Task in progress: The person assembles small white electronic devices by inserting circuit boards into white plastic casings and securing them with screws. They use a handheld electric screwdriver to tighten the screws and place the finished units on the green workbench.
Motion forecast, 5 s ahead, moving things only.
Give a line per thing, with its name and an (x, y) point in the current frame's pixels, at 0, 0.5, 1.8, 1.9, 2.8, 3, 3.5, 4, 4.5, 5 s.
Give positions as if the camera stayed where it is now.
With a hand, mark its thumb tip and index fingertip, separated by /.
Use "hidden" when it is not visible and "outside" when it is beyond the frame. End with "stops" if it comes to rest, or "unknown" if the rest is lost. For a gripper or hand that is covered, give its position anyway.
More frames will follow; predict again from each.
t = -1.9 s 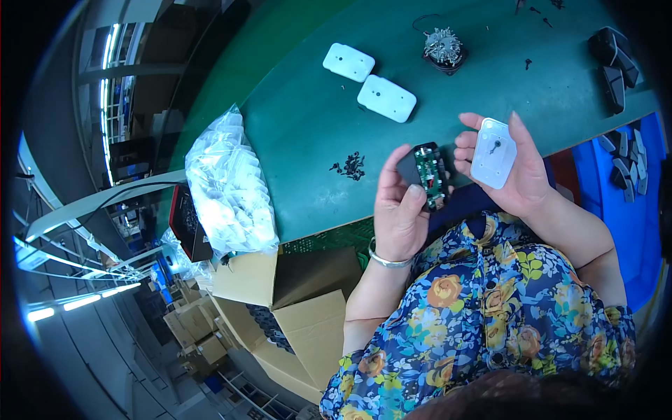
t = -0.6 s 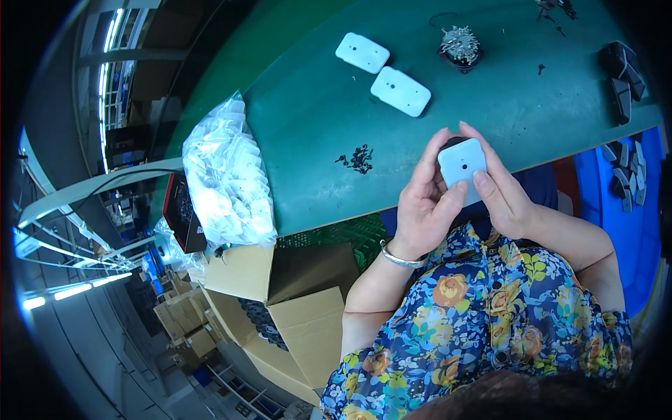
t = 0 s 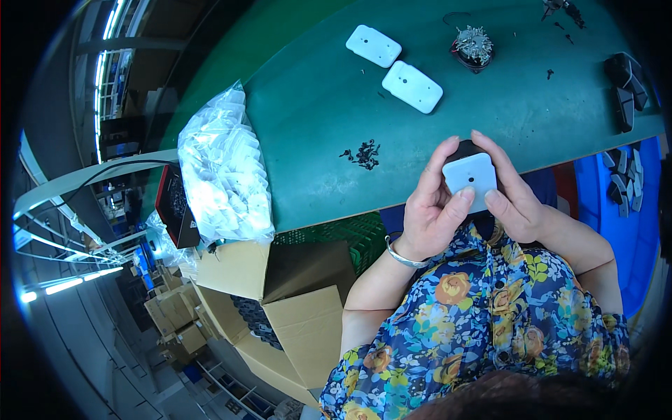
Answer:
white plastic cover: (470, 182) (465, 179) (284, 115) stops
black housing with circuit board: (466, 150) (462, 151) (295, 110) stops
white plastic cover: (412, 87) (412, 87) (412, 87) (412, 87) (478, 143) (483, 142) (500, 142) (486, 156) (494, 156) (510, 148)
black housing with circuit board: hidden hidden hidden hidden (454, 151) (458, 153) (453, 140) (446, 135) stops
small black plastic button: hidden hidden hidden hidden (474, 137) (487, 133) (512, 137) (494, 152) (504, 153) (535, 103)
left hand: (470, 195)/(448, 136) (471, 189)/(450, 139) (277, 108)/(272, 110) (277, 105)/(272, 109) (473, 178)/(446, 121) (470, 182)/(453, 126) (455, 171)/(433, 137) (489, 174)/(476, 139) (497, 179)/(489, 144) (512, 160)/(504, 130)
right hand: (488, 190)/(473, 137) (480, 191)/(472, 137) (441, 114)/(438, 66) (420, 108)/(416, 59) (495, 135)/(463, 131) (501, 137)/(474, 130) (519, 145)/(501, 134) (510, 158)/(515, 139) (509, 158)/(515, 151) (534, 136)/(540, 129)

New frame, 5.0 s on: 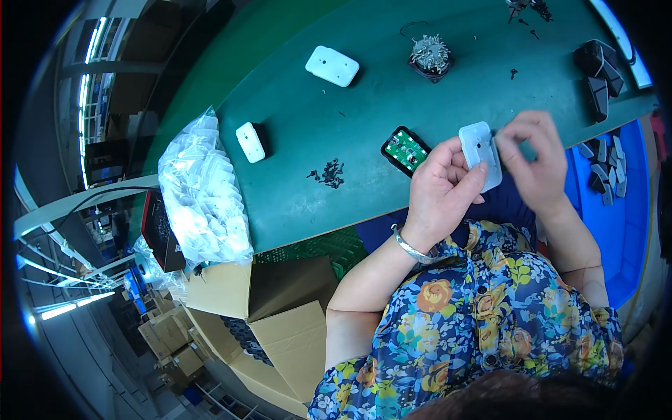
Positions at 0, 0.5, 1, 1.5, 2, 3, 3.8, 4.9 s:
white plastic cover: (480, 155) (469, 190) (430, 216) (423, 204) (416, 182) (438, 184) (436, 187) (470, 140)
small black plastic button: (502, 108) (520, 73) stops
small black plastic button: hidden hidden hidden (360, 139) (409, 171) (440, 184) (442, 185) (478, 132)
left hand: (481, 167)/(473, 138) (459, 198)/(458, 159) (421, 224)/(417, 198) (414, 213)/(408, 189) (411, 200)/(399, 167) (440, 197)/(430, 171) (437, 195)/(430, 180) (427, 182)/(382, 141)
right hand: (503, 140)/(509, 133) (531, 75)/(535, 74) (379, 155)/(374, 147) (367, 132)/(369, 128) (420, 167)/(419, 161) (459, 183)/(461, 180) (459, 188)/(465, 188) (488, 107)/(445, 106)

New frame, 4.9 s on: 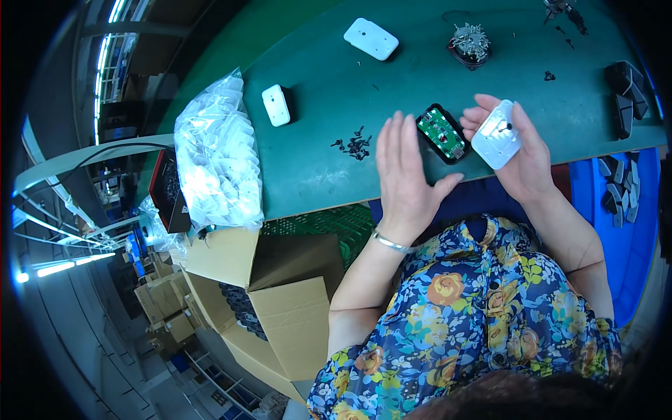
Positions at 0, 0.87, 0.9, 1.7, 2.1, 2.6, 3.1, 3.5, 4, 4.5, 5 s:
white plastic cover: (498, 134) (514, 151) (514, 150) (486, 156) (471, 159) (461, 165) (379, 134) (327, 71) (314, 87) stops
black housing with circuit board: (443, 133) (437, 149) (436, 148) (489, 163) (462, 130) (458, 139) (364, 110) (344, 62) (330, 85) stops
white plastic cover: (371, 39) (371, 39) (371, 39) (371, 39) (371, 39) (371, 39) (371, 39) (371, 39) (371, 39) (380, 22) (434, 60)
small black plastic button: (508, 127) (515, 146) (514, 145) hidden hidden hidden hidden hidden hidden hidden hidden
left hand: (450, 170)/(413, 120) (429, 158)/(416, 118) (428, 158)/(409, 117) (483, 191)/(481, 130) (466, 180)/(444, 116) (463, 172)/(448, 127) (409, 140)/(375, 97) (355, 160)/(319, 133) (377, 174)/(360, 148) (417, 178)/(409, 152) (481, 180)/(456, 118)
right hand: (520, 104)/(478, 96) (532, 119)/(487, 115) (533, 118)/(485, 115) (521, 125)/(463, 126) (486, 166)/(470, 119) (476, 174)/(471, 124) (402, 115)/(385, 91) (332, 64)/(339, 51) (342, 50)/(351, 27) (390, 29)/outside (481, 124)/(452, 116)

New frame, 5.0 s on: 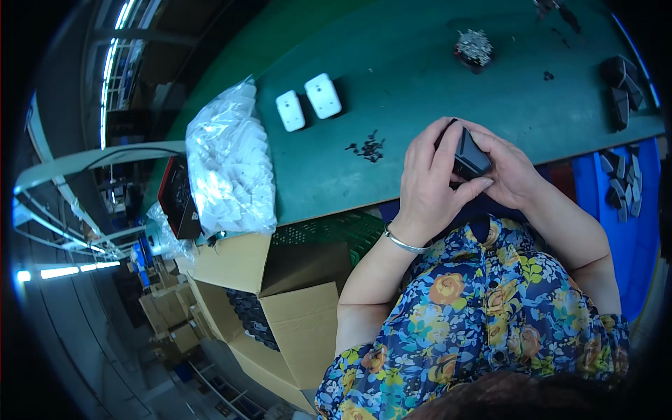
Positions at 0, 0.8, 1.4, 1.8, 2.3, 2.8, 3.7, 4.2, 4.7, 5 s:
white plastic cover: (432, 69) (509, 140) (497, 158) (493, 163) (501, 165) (504, 180) (442, 202) (425, 197) (434, 169) (446, 172)
black housing with circuit board: (467, 153) (455, 142) (447, 135) stops
small black plastic button: hidden (499, 137) (492, 156) (493, 162) (506, 156) (550, 81) (544, 87) stops
small black plastic button: hidden hidden hidden hidden hidden hidden (384, 128) (388, 114) (458, 162) (462, 165)
left hand: (480, 182)/(454, 122) (455, 175)/(439, 141) (491, 184)/(479, 141) (491, 185)/(481, 148) (498, 182)/(493, 152) (497, 195)/(496, 163) (451, 206)/(448, 181) (439, 198)/(434, 174) (453, 180)/(439, 148) (462, 186)/(450, 153)
right hand: (478, 128)/(450, 122) (513, 131)/(486, 127) (512, 152)/(483, 140) (506, 167)/(510, 153) (518, 154)/(525, 148) (559, 82)/(562, 77) (394, 124)/(387, 121) (397, 109)/(395, 103) (464, 163)/(466, 157) (470, 167)/(471, 160)

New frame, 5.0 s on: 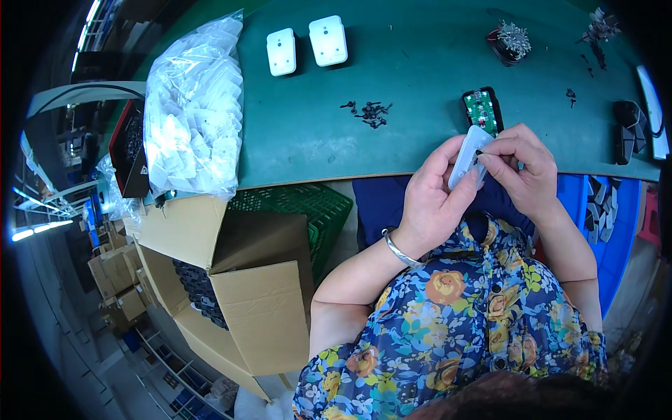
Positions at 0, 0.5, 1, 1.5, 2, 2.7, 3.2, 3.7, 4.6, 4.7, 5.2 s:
white plastic cover: (470, 157) (469, 160) (470, 165) (496, 158) (513, 129) (515, 154) (515, 139) (501, 147) (473, 162) (473, 157) (402, 44)
black housing with circuit board: (482, 112) (482, 112) (482, 112) (482, 112) (482, 112) (482, 153) (511, 159) (499, 158) (475, 134) (472, 129) (415, 74)
small black plastic button: (478, 153) (475, 157) (476, 164) (500, 155) (519, 124) (519, 145) hidden hidden hidden hidden hidden
left hand: (472, 176)/(464, 138) (472, 176)/(466, 142) (465, 174)/(464, 149) (488, 165)/(484, 132) (457, 157)/(444, 85) (459, 148)/(452, 110) (500, 183)/(503, 125) (486, 192)/(502, 128) (472, 169)/(468, 119) (470, 166)/(463, 115) (415, 142)/(380, 93)
right hand: (486, 157)/(489, 151) (481, 162)/(490, 160) (481, 167)/(486, 142) (522, 147)/(481, 118) (535, 109)/(498, 93) (537, 127)/(497, 116) (537, 128)/(482, 115) (538, 133)/(474, 118) (486, 169)/(481, 120) (483, 165)/(477, 116) (403, 41)/(400, 24)

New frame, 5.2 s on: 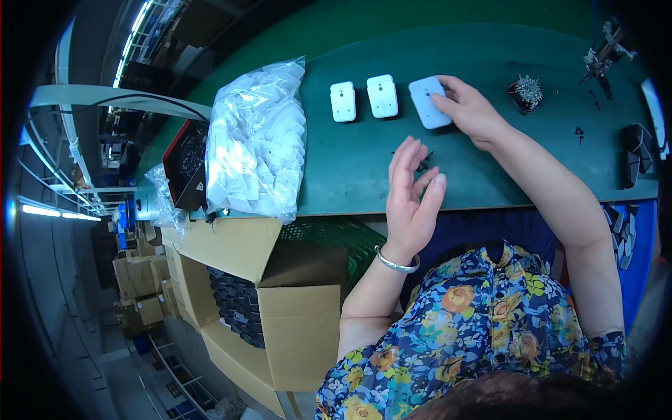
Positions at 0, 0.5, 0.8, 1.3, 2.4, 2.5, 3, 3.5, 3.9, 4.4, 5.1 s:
white plastic cover: (430, 102) (418, 95) (434, 96) (400, 103) stops
black housing with circuit board: (441, 127) (427, 124) (419, 122) (406, 120) (406, 120) (406, 120) (406, 120) (406, 120) (406, 120) hidden hidden
assembled black and white device: (630, 170) (630, 170) (630, 170) (630, 170) (488, 180) (486, 179) (492, 172) (493, 170) (488, 171) (387, 252) hidden
left hand: (439, 182)/(414, 144) (458, 196)/(452, 166) (466, 203)/(465, 179) (513, 227)/(523, 211) (484, 196)/(478, 160) (483, 195)/(478, 161) (483, 191)/(480, 160) (489, 190)/(487, 159) (486, 190)/(486, 159) (418, 223)/(402, 188) (268, 273)/(261, 264)
right hand: (431, 100)/(429, 84) (425, 92)/(433, 86) (440, 103)/(447, 90) (606, 162)/(626, 159) (484, 220)/(500, 178) stops

